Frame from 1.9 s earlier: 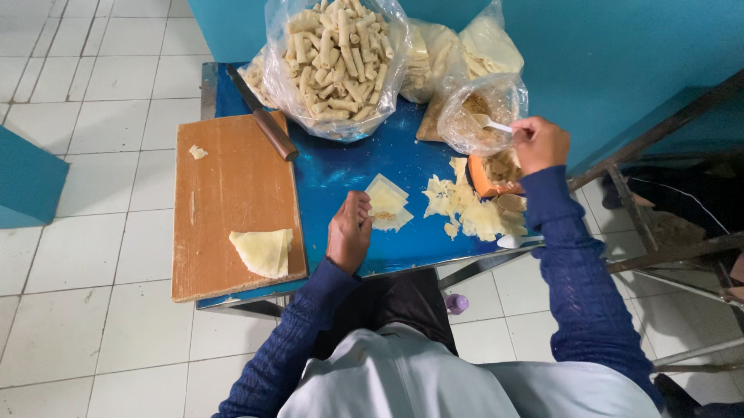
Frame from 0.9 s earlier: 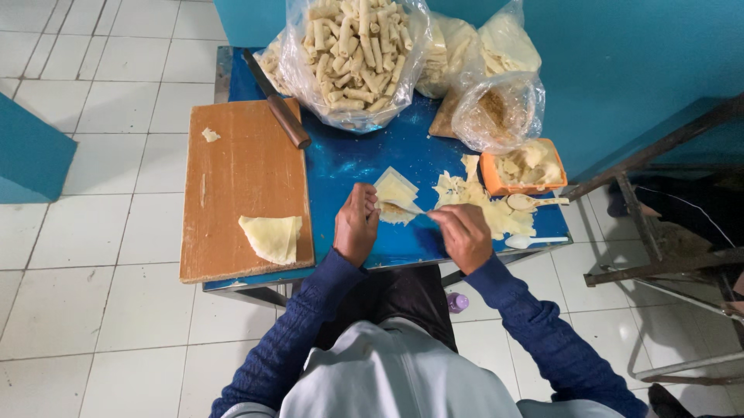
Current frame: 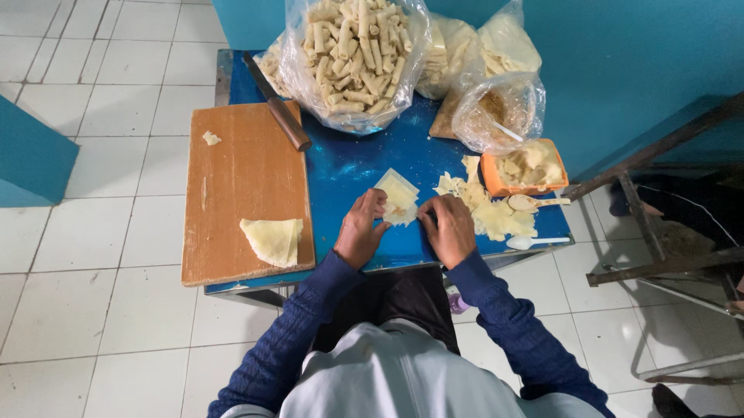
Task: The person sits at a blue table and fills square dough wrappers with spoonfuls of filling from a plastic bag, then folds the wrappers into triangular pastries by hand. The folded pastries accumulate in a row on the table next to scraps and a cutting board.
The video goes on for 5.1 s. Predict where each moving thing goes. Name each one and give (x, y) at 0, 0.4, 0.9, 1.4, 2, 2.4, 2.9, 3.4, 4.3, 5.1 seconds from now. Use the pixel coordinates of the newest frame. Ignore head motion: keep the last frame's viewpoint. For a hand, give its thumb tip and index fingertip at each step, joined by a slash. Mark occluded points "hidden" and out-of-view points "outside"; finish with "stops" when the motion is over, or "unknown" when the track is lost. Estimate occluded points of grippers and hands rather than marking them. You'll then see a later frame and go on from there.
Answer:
thin dough wrapper: (399, 211) (398, 210) (395, 213) (394, 201) (390, 203) (394, 206) (403, 232) (405, 233) (400, 230) (400, 212)
left hand: (389, 226)/(383, 198) (391, 227)/(386, 197) (394, 227)/(390, 199) (385, 201)/(386, 200) (372, 201)/(383, 192) (369, 207)/(381, 191) (396, 249)/(395, 235) (399, 242)/(399, 241) (390, 231)/(390, 219) (383, 206)/(375, 197)
right hand: (420, 213)/(426, 209) (420, 211)/(424, 207) (412, 223)/(404, 209) (405, 201)/(407, 195) (403, 209)/(401, 202) (412, 217)/(409, 210) (414, 247)/(411, 238) (414, 241)/(412, 235) (431, 248)/(410, 226) (412, 206)/(403, 170)

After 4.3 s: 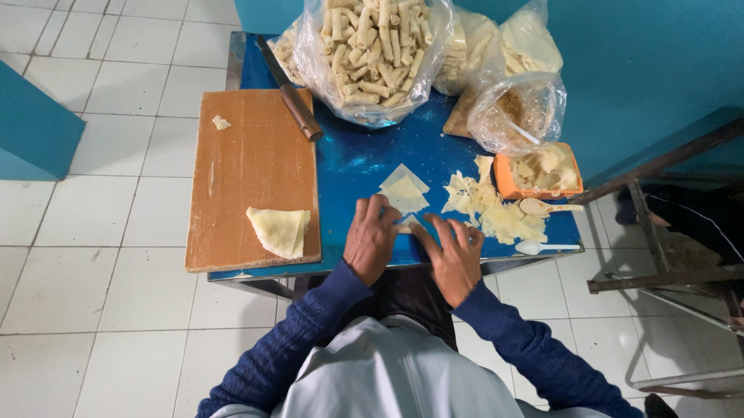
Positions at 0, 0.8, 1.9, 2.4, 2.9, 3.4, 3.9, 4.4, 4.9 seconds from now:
white plastic filling spoon: (524, 134) (524, 134) (524, 134) (512, 129) (516, 128) (499, 147) (414, 199) (463, 163) (523, 133)
thin dough wrapper: (406, 226) (407, 208) hidden hidden hidden hidden hidden hidden hidden
left hand: (396, 227)/(397, 215) (390, 202)/(382, 192) (386, 196)/(390, 188) (384, 200)/(382, 183) (382, 199)/(378, 180) (383, 201)/(377, 180) (386, 202)/(382, 180) (388, 200)/(391, 182) (390, 213)/(388, 188)
right hand: (436, 246)/(416, 224) (419, 203)/(413, 166) (517, 73)/(506, 66) (519, 132)/(525, 131) (528, 124)/(525, 125) (521, 162)/(516, 154) (445, 206)/(442, 201) (496, 187)/(496, 186) (443, 196)/(440, 192)

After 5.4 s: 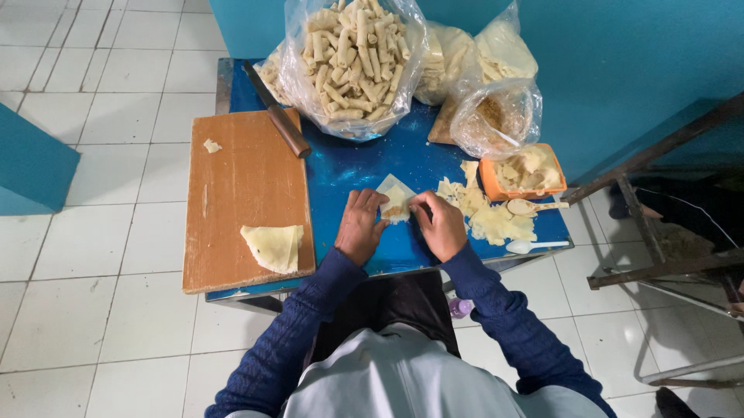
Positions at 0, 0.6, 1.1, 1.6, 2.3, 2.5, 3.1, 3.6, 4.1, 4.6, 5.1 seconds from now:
thin dough wrapper: (395, 210) (393, 208) (395, 204) (395, 215) (393, 222) (397, 219) (395, 212) (396, 198) (376, 188) (355, 177) (355, 177)
thin dough wrapper: (394, 183) (394, 183) (394, 183) (394, 183) (394, 183) (394, 183) (394, 183) (394, 183) (399, 190) (418, 207) (392, 225)
left hand: (386, 224)/(385, 201) (391, 224)/(389, 205) (388, 194)/(390, 192) (390, 216)/(386, 215) (391, 230)/(389, 221) (392, 218)/(389, 216) (389, 208)/(386, 206) (380, 187)/(376, 182) (386, 185)/(384, 181) (402, 207)/(398, 187) (375, 229)/(373, 204)
right hand: (415, 206)/(415, 203) (406, 206)/(409, 202) (404, 202)/(399, 195) (401, 218)/(401, 211) (403, 223)/(403, 218) (400, 226)/(401, 215) (413, 225)/(402, 210) (405, 202)/(397, 188) (423, 28)/(407, 12) (510, 112)/(504, 111) (521, 126)/(520, 130)

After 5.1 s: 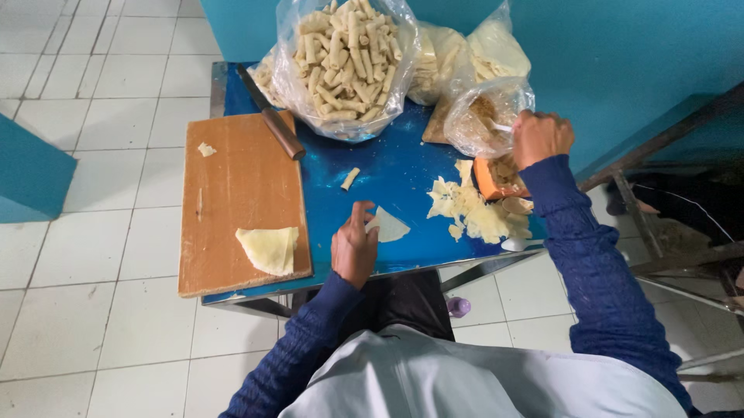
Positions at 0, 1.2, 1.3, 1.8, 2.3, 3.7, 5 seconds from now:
white plastic filling spoon: (500, 127) (400, 226) (399, 225) (401, 230) (495, 126) (501, 136) (501, 136)
left hand: (372, 230)/(369, 205) (364, 231)/(353, 202) (366, 230)/(354, 202) (367, 228)/(359, 200) (373, 230)/(364, 209) (380, 235)/(388, 226) (374, 221)/(369, 223)
right hand: (516, 125)/(515, 129) (434, 225)/(430, 222) (430, 225)/(429, 222) (439, 233)/(431, 228) (513, 130)/(514, 122) (394, 223)/(394, 219) (383, 228)/(385, 219)

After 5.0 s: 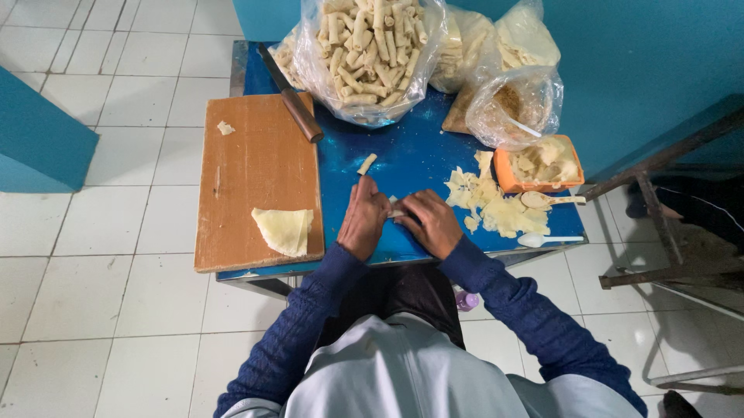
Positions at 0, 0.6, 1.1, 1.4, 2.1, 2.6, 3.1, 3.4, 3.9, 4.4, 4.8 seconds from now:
thin dough wrapper: (394, 209) (391, 205) (389, 193) (370, 159) hidden hidden hidden hidden hidden hidden hidden
stack of dough wrappers: (285, 230) (285, 230) (285, 230) (287, 230) (342, 207) (390, 203) (388, 213) (391, 217) (379, 221) (380, 220) (387, 221)
thin dough wrapper: hidden hidden hidden hidden hidden hidden hidden hidden (422, 193) (406, 175) (406, 175)
left hand: (387, 209)/(383, 211) (389, 213)/(384, 196) (282, 216)/(249, 195) (278, 227)/(260, 210) (334, 203)/(321, 193) (390, 215)/(391, 198) (387, 217)/(387, 205) (386, 218)/(384, 204) (370, 217)/(370, 198) (375, 217)/(372, 199) (385, 213)/(380, 197)
right hand: (396, 217)/(399, 208) (410, 223)/(397, 204) (399, 201)/(386, 180) (374, 164)/(370, 157) (413, 13)/(410, 6) (398, 221)/(404, 211) (404, 213)/(401, 212) (403, 215)/(399, 216) (439, 183)/(435, 186) (417, 201)/(412, 193) (406, 215)/(402, 217)

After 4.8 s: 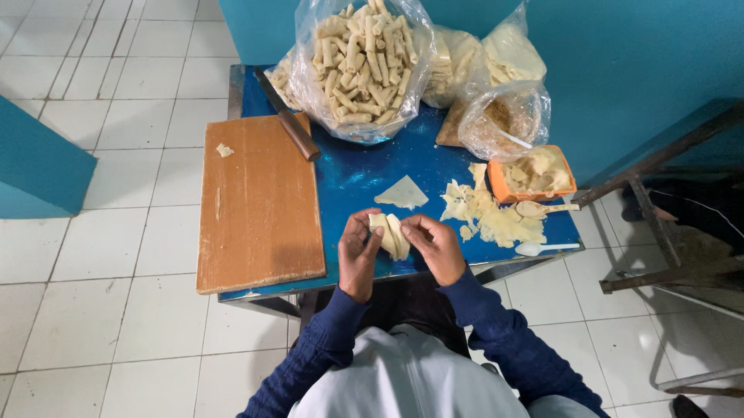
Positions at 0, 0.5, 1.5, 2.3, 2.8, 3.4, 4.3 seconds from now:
thin dough wrapper: (399, 236) (399, 221) (402, 202) stops
thin dough wrapper: hidden hidden hidden (393, 230) (394, 241) (415, 217) (405, 206)
left hand: (383, 227)/(378, 211) (392, 230)/(381, 212) (369, 231)/(364, 221) (392, 235)/(379, 215) (386, 233)/(379, 213) (374, 239)/(368, 221) (359, 233)/(370, 222)
right hand: (404, 228)/(400, 230) (406, 235)/(403, 226) (403, 219)/(399, 210) (405, 234)/(399, 233) (403, 237)/(400, 235) (432, 206)/(427, 204) (397, 241)/(398, 224)

